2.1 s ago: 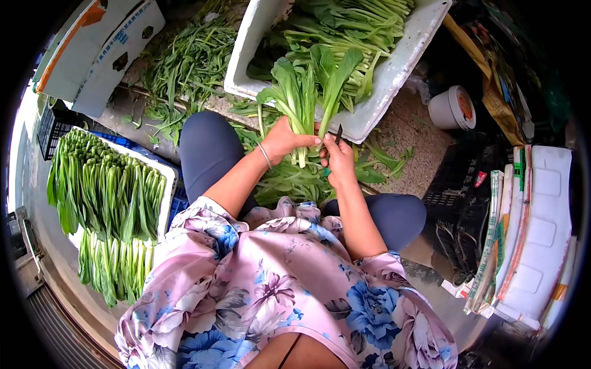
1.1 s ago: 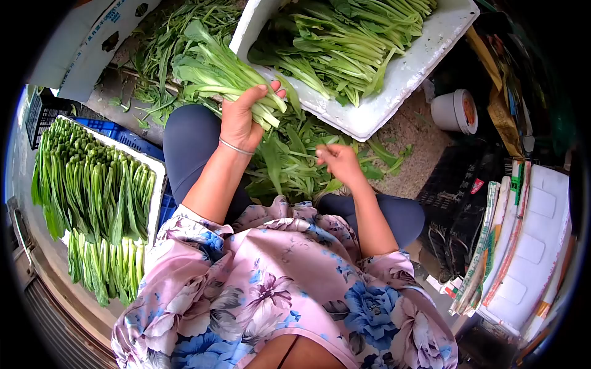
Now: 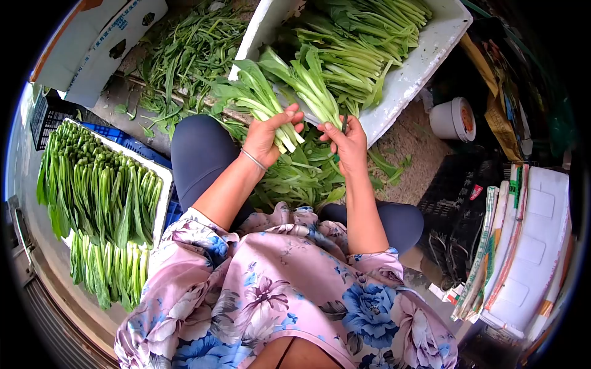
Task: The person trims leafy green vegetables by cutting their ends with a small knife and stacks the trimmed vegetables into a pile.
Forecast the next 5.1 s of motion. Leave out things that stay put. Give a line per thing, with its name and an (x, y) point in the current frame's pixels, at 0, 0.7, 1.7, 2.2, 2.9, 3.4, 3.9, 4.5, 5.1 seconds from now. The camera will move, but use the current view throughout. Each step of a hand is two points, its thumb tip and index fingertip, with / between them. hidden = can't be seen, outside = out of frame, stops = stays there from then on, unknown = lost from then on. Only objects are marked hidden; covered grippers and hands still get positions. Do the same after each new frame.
small green-handled knife: (340, 140) (343, 167) (341, 179) (339, 184) (321, 166) (315, 167) (321, 174) (327, 182) (347, 164)
bunch of leafy greens: (260, 103) (282, 107) (278, 108) (274, 104) (265, 102) (267, 100) (282, 104) (282, 108) (275, 106)
leafy green stalk: (309, 88) (318, 122) (316, 113) hidden hidden hidden hidden hidden hidden
left hand: (291, 111)/(293, 107) (304, 121)/(310, 115) (298, 118)/(300, 113) (292, 115)/(295, 110) (292, 112)/(292, 99) (295, 118)/(294, 104) (307, 129)/(302, 118) (311, 135)/(312, 128) (307, 129)/(306, 120)
right hand: (327, 124)/(333, 121) (324, 156)/(339, 135) (322, 144)/(324, 127) (344, 156)/(339, 158) (335, 142)/(324, 137) (330, 142)/(321, 146) (330, 154)/(335, 138) (330, 152)/(323, 150) (352, 147)/(341, 140)

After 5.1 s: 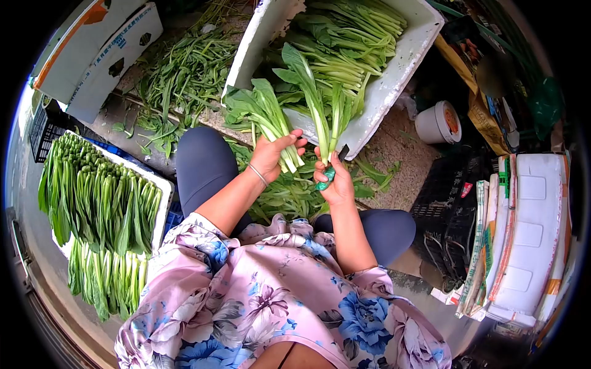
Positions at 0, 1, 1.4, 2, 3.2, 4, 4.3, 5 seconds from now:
small green-handled knife: (333, 169) (337, 165) (329, 159) (329, 161) (344, 193) hidden hidden (326, 139)
bunch of leafy greens: (264, 118) (275, 115) (281, 117) (281, 118) (272, 114) (271, 116) (271, 116) (266, 120)
left hand: (294, 138)/(293, 130) (303, 140)/(298, 129) (300, 133)/(299, 128) (303, 139)/(307, 132) (291, 128)/(298, 113) (296, 127)/(304, 121) (293, 123)/(301, 118) (297, 128)/(304, 126)
right hand: (337, 152)/(326, 147) (339, 148)/(338, 146) (310, 148)/(315, 140) (311, 155)/(310, 155) (355, 172)/(350, 167) (314, 136)/(323, 126) (321, 138)/(336, 128) (311, 123)/(314, 128)

